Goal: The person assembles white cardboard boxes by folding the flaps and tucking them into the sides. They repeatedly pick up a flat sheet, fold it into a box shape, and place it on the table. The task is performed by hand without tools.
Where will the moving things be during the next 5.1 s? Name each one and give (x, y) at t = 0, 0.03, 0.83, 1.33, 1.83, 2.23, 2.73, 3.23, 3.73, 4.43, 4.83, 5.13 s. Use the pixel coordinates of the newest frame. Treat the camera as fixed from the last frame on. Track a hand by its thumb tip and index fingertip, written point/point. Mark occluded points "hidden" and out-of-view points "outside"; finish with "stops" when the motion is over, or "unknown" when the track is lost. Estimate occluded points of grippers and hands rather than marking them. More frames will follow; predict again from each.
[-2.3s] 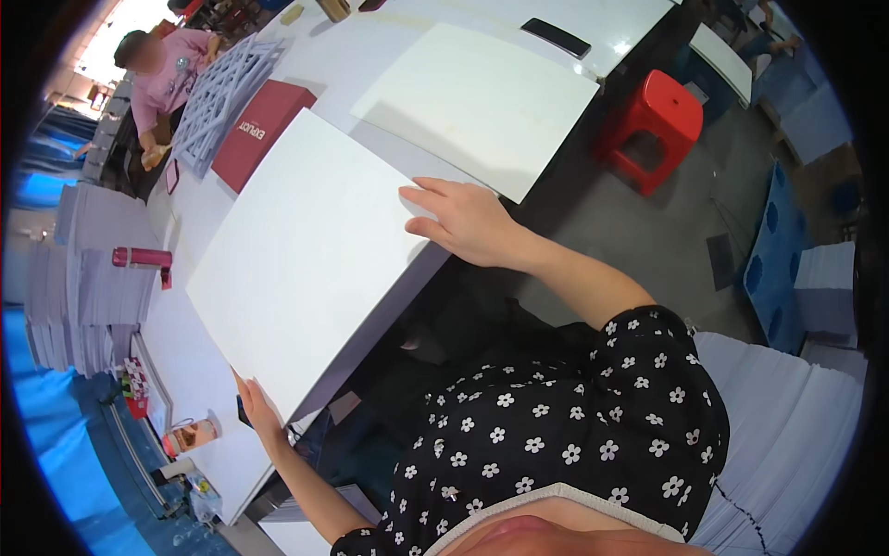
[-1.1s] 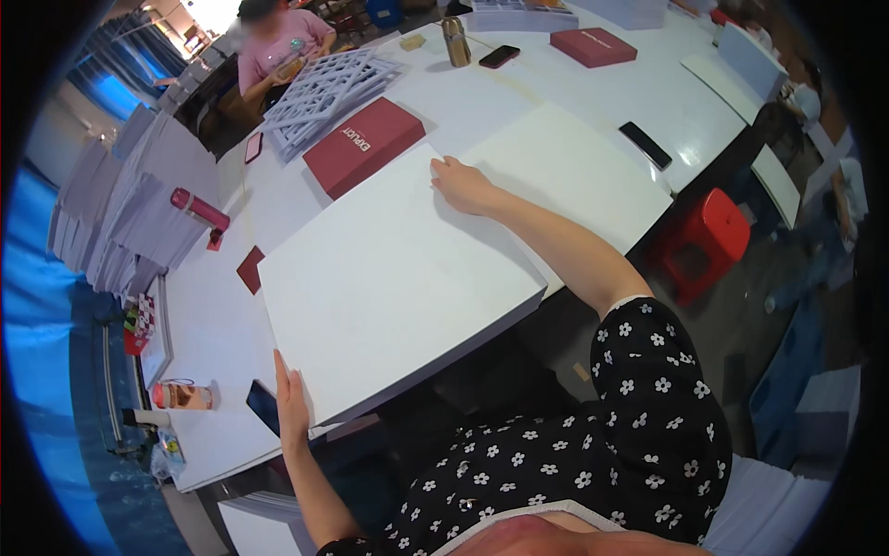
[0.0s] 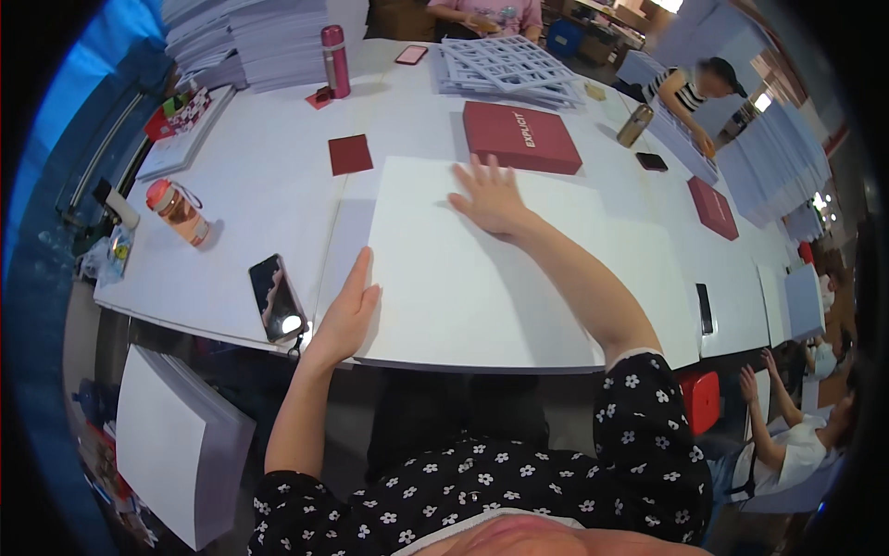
left hand: (374, 289)/(365, 253) (375, 289)/(366, 252) (345, 291)/(362, 273) (337, 317)/(342, 296) (329, 315)/(336, 293) (329, 315)/(332, 294) (348, 315)/(351, 293) (349, 318)/(352, 292) (351, 317)/(353, 292) (344, 319)/(345, 290) (332, 316)/(340, 290) (303, 303)/(315, 297)
right hand: (456, 199)/(466, 167) (435, 199)/(441, 166) (422, 401)/(393, 344) (530, 398)/(564, 341) (579, 272)/(589, 248) (577, 261)/(588, 234) (548, 400)/(576, 350) (398, 398)/(388, 363) (437, 364)/(439, 349) (523, 369)/(529, 363) (634, 346)/(624, 337) (610, 313)/(575, 310)

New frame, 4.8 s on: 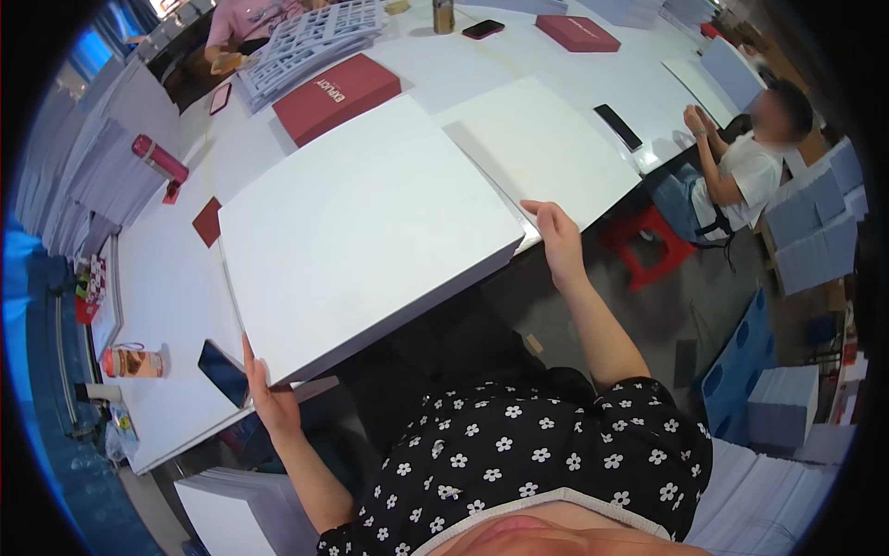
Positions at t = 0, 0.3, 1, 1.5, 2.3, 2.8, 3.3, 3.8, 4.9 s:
thick stack of white boards: (364, 234) (361, 229) (387, 290) (381, 284) (195, 457) (214, 555) (234, 539) (198, 528) hidden
left hand: (252, 362)/(251, 336) (252, 361)/(261, 348) (279, 393)/(291, 373) (285, 369)/(300, 356) (200, 520)/(198, 495) outside outside outside (374, 300)/(361, 270)
right hand: (535, 210)/(524, 206) (500, 192)/(475, 209) (548, 254)/(512, 268) unknown

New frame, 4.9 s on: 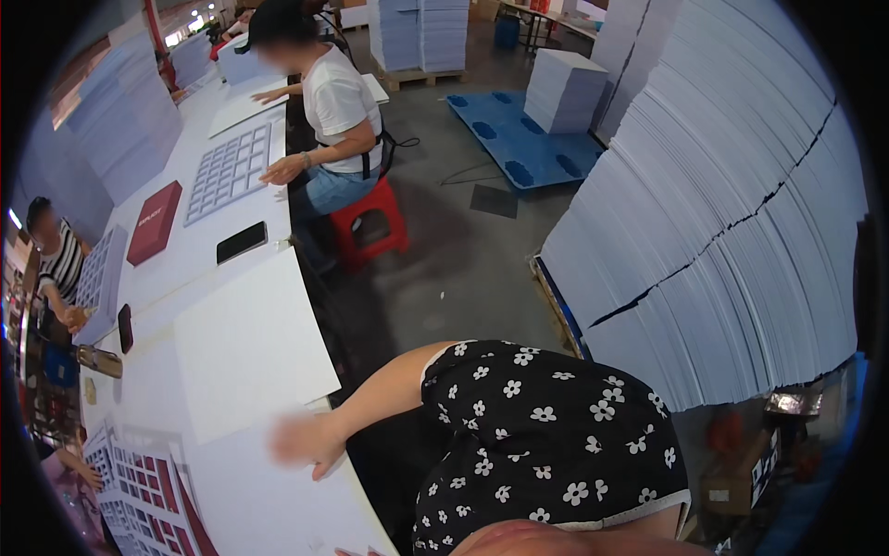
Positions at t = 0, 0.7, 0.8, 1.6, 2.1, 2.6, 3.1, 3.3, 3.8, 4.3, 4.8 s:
white die-cut grid frame: (156, 500) (156, 500) (156, 500) (156, 500) (156, 500) (156, 500) (156, 500) (156, 500) (156, 500) (156, 500) (176, 526)
left hand: (366, 550)/(336, 554) (364, 551)/outside (366, 551)/outside (361, 554)/outside outside outside outside outside (360, 555)/outside stops
right hand: (317, 478)/(279, 458) (306, 472)/(291, 456) (305, 470)/(291, 455) (307, 471)/(295, 457) (306, 470)/(296, 458) (303, 467)/(292, 456) (306, 471)/(295, 464) (306, 456)/(294, 453) (302, 449)/(288, 447) (252, 505)/(219, 504) (216, 523)/(181, 537)

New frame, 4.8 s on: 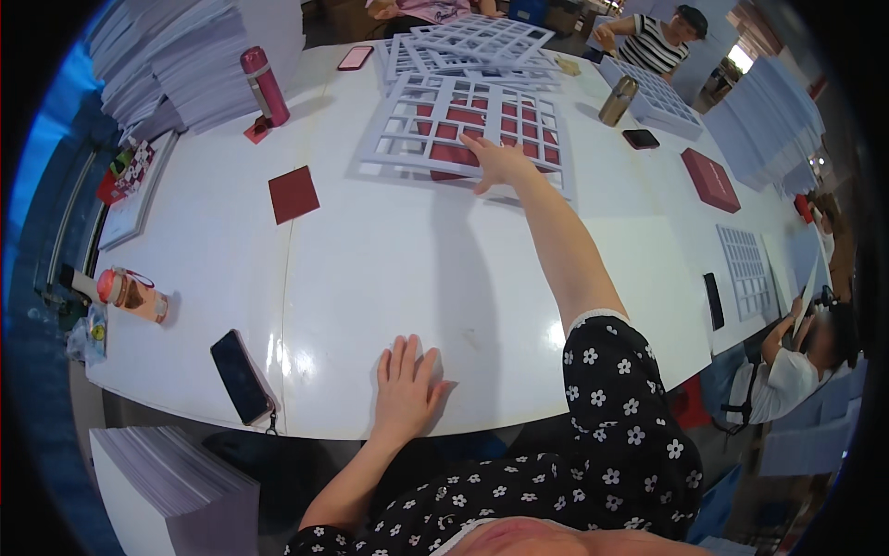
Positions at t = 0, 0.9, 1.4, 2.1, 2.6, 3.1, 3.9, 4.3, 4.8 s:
white die-cut grid frame: (469, 132) (504, 394) (493, 368) (476, 341) stops
white cardboard sheet: (646, 299) (646, 299) (646, 299) (641, 297) (642, 294) (639, 293) (641, 292) (647, 279) (524, 257)
left hand: (443, 384)/(432, 352) (454, 422)/(458, 408) (439, 462)/(443, 450) (462, 460)/(471, 452) (432, 456)/(442, 447) (436, 458)/(445, 451) (432, 461)/(441, 452) (442, 462)/(450, 452) (301, 395)/(338, 369)
right hand: (482, 195)/(463, 136) (518, 401)/(479, 351) (489, 419)/(465, 382) (634, 372)/(628, 368) (652, 372)/(637, 380) (653, 381)/(670, 385) (662, 379)/(654, 384) (667, 360)/(665, 360) (628, 382)/(621, 373)

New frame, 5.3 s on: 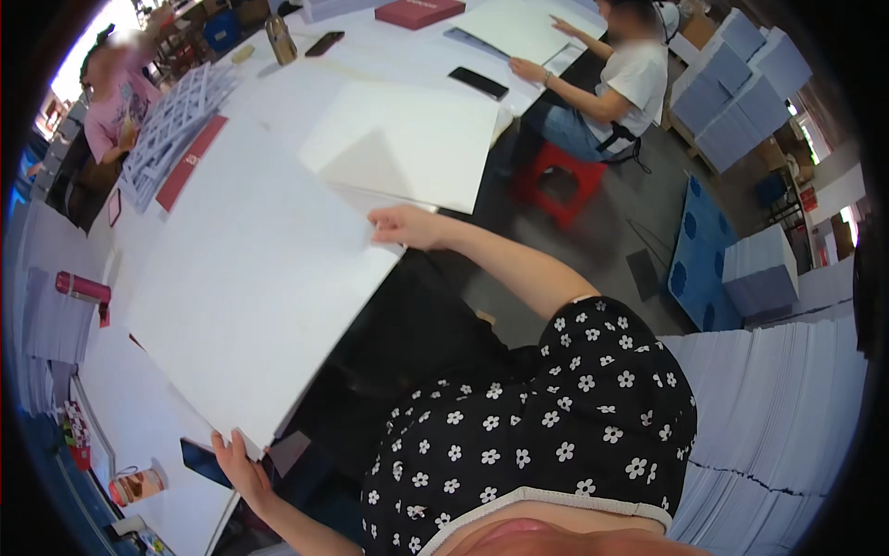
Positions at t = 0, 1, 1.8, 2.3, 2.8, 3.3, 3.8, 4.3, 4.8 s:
white cardboard sheet: (264, 271) (266, 292) (261, 301) (270, 305) (262, 299) (277, 298) stops
left hand: (230, 429)/(223, 419) (241, 411)/(231, 403) (245, 413)/(237, 408) (250, 415)/(241, 411) (254, 412)/(243, 408) (259, 413)/(242, 402) (266, 414)/(246, 402) (260, 422)/(242, 407) (258, 423)/(239, 407)
right hand: (375, 240)/(371, 233) (386, 245)/(379, 229) (398, 273)/(379, 241) (406, 294)/(376, 275) (380, 345)/(346, 319) (381, 341)/(346, 327) (382, 339)/(347, 327) (376, 345)/(349, 306) (334, 272)/(332, 230)

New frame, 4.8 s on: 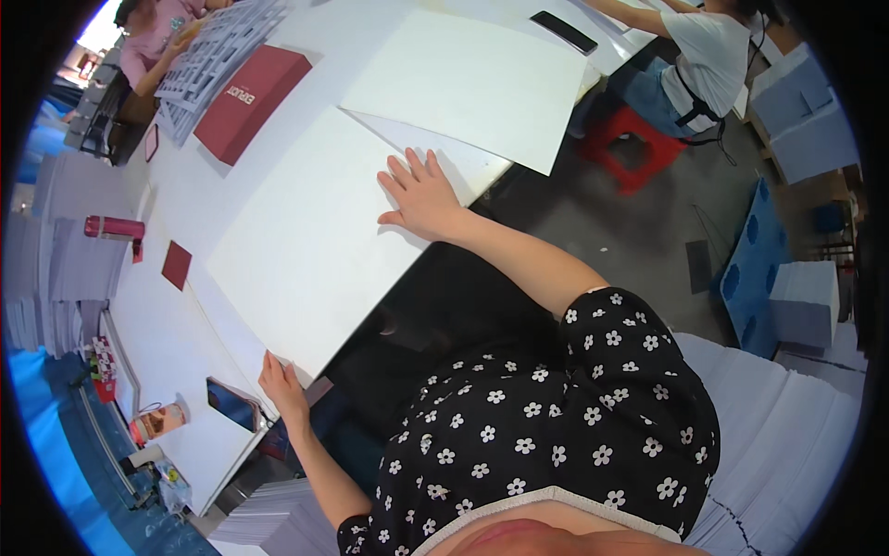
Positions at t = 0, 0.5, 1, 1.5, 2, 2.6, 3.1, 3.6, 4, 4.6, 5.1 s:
left hand: (287, 367)/(269, 350) (291, 372)/(272, 356) (298, 367)/(278, 344) (303, 367)/(281, 347) (295, 365)/(276, 346) (298, 356)/(281, 341) (325, 353)/(291, 343) (378, 345)/(367, 347) (420, 313)/(419, 312) (447, 300)/(447, 294) (330, 367)/(334, 360)
right hand: (382, 219)/(384, 172) (328, 160)/(338, 126) (327, 141)/(333, 112) (237, 284)/(223, 256) (345, 369)/(308, 337) (425, 214)/(409, 195) (422, 248)/(419, 202) (446, 249)/(433, 215) (449, 247)/(440, 212) (452, 257)/(448, 217) (557, 142)/(555, 152)

